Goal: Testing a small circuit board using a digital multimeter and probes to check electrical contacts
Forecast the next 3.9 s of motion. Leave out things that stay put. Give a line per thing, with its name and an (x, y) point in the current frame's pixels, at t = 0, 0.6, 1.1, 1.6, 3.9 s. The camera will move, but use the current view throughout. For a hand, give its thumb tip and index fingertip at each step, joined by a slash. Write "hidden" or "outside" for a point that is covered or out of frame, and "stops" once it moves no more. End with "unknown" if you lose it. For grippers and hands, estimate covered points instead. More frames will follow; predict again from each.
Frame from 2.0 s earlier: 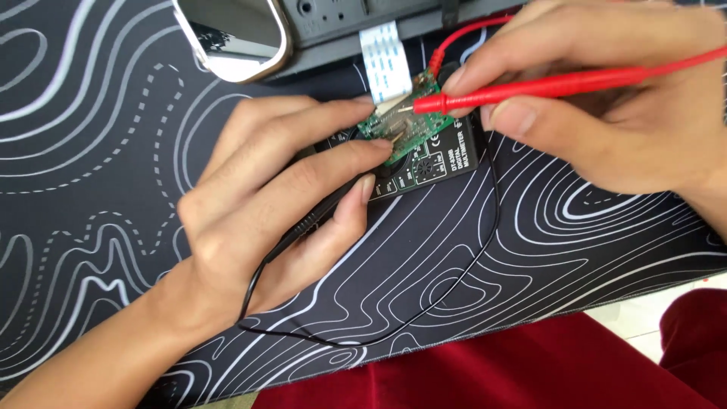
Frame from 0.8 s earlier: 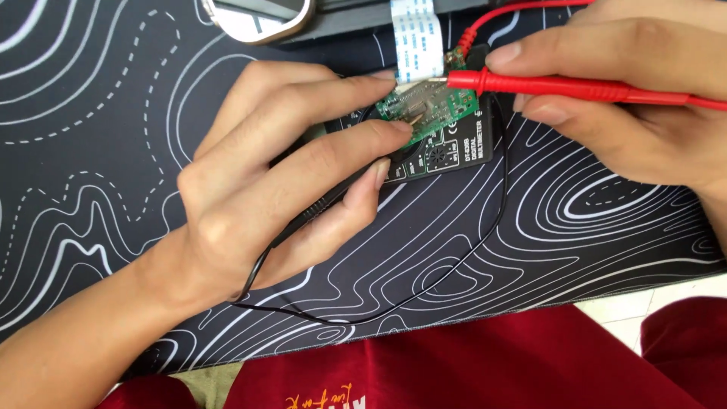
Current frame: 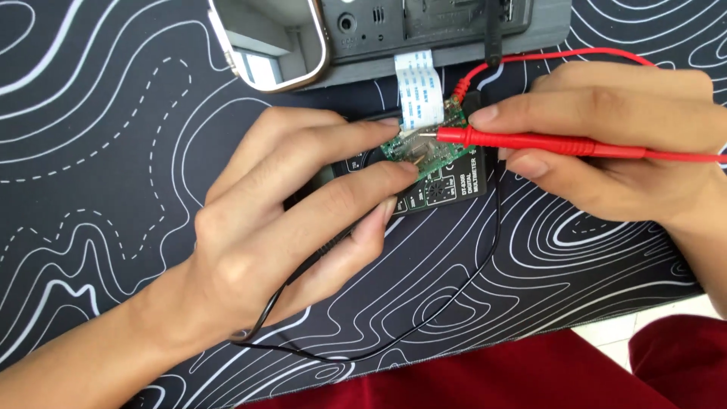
green circuit board with white ribbon cable: (428, 143) (431, 176) (427, 174) (434, 162) (444, 141)
red multimeter probe: (536, 142) (541, 151) (537, 148) (549, 143) (547, 165)
black multimeter probe: (337, 236) (343, 253) (340, 254) (347, 243) (342, 220)
left hand: (390, 198)/(404, 167) (392, 224)/(409, 198) (392, 221)/(409, 193) (392, 212)/(410, 184) (397, 184)/(412, 161)
right hand: (507, 155)/(491, 109) (508, 152)/(493, 127) (504, 154)/(493, 123) (513, 145)/(497, 117) (527, 179)/(480, 125)

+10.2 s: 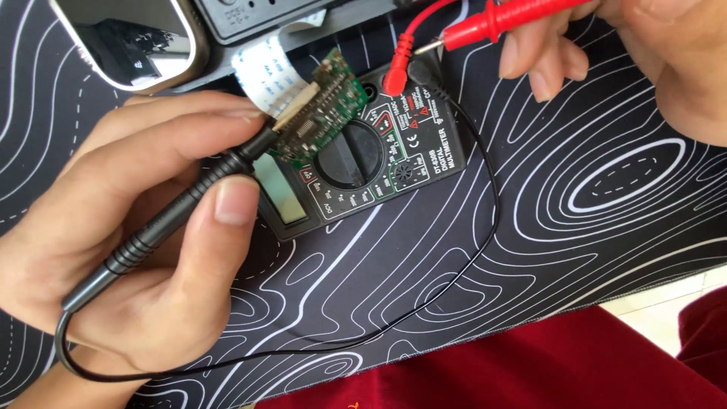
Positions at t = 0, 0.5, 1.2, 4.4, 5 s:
green circuit board with white ribbon cable: (320, 108) (333, 128) (324, 121) (327, 183) (330, 199)
red multimeter probe: hidden (540, 31) (542, 29) (561, 120) (550, 126)
black multimeter probe: (173, 214) (210, 228) (209, 230) (210, 253) (222, 261)
left hand: (216, 190)/(212, 143) (229, 178)/(223, 134) (212, 178)/(210, 137) (271, 209)/(284, 175) (276, 220)/(297, 187)

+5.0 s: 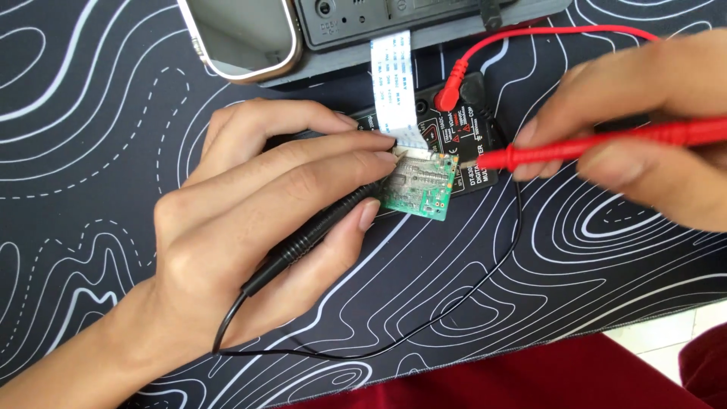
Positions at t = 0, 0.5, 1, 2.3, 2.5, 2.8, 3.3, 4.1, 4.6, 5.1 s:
green circuit board with white ribbon cable: (418, 183) (416, 171) (412, 169) (425, 165) (423, 158) (424, 156) (425, 152) (429, 154) (432, 154) (429, 162)
red multimeter probe: (600, 143) (591, 181) (543, 234) (567, 201) (556, 204) (551, 212) (555, 208) (550, 209) (544, 188) (564, 217)
black multimeter probe: (314, 231) (313, 226) (306, 230) (318, 232) (313, 221) (320, 219) (327, 227) (325, 234) (335, 242) (330, 230)
left hand: (368, 197)/(386, 171) (368, 197)/(387, 157) (365, 204)/(383, 164) (373, 199)/(390, 164) (368, 192)/(387, 159) (370, 186)/(391, 151) (377, 178)/(388, 153) (376, 178)/(391, 151) (384, 183)/(392, 158) (387, 186)/(404, 162)
right hand: (587, 142)/(518, 128) (566, 207)/(505, 171) (514, 248)/(473, 208) (534, 203)/(494, 168) (527, 207)/(485, 165) (523, 204)/(483, 163) (536, 208)/(499, 166) (536, 217)/(492, 173) (518, 199)/(477, 164) (518, 202)/(495, 182)

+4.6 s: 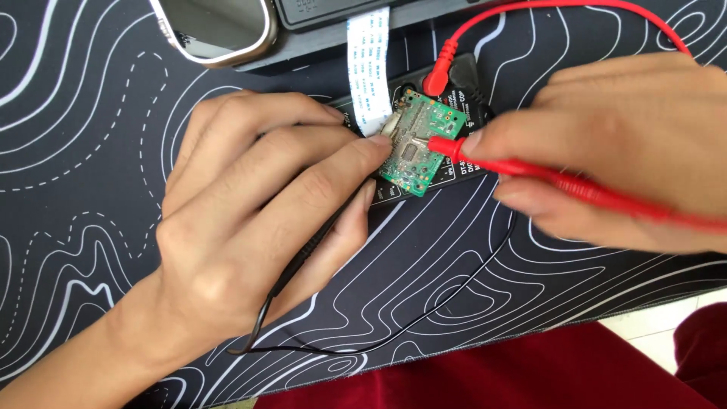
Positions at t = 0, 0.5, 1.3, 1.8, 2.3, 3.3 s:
green circuit board with white ribbon cable: (419, 143) (416, 152) (415, 158) (399, 161) (395, 175) (388, 172)
red multimeter probe: (543, 176) (562, 207) (533, 233) (533, 220) (546, 185) (545, 170)
black multimeter probe: (318, 237) (313, 225) (318, 234) (299, 207) (289, 204) (276, 203)
left hand: (368, 175)/(378, 148) (372, 179)/(390, 152) (378, 202)/(392, 168) (370, 180)/(383, 145) (364, 183)/(378, 161) (346, 181)/(359, 161)
right hand: (515, 188)/(474, 151) (514, 191)/(490, 170) (480, 222)/(478, 196) (493, 219)/(471, 186) (516, 193)/(471, 157) (520, 181)/(469, 142)

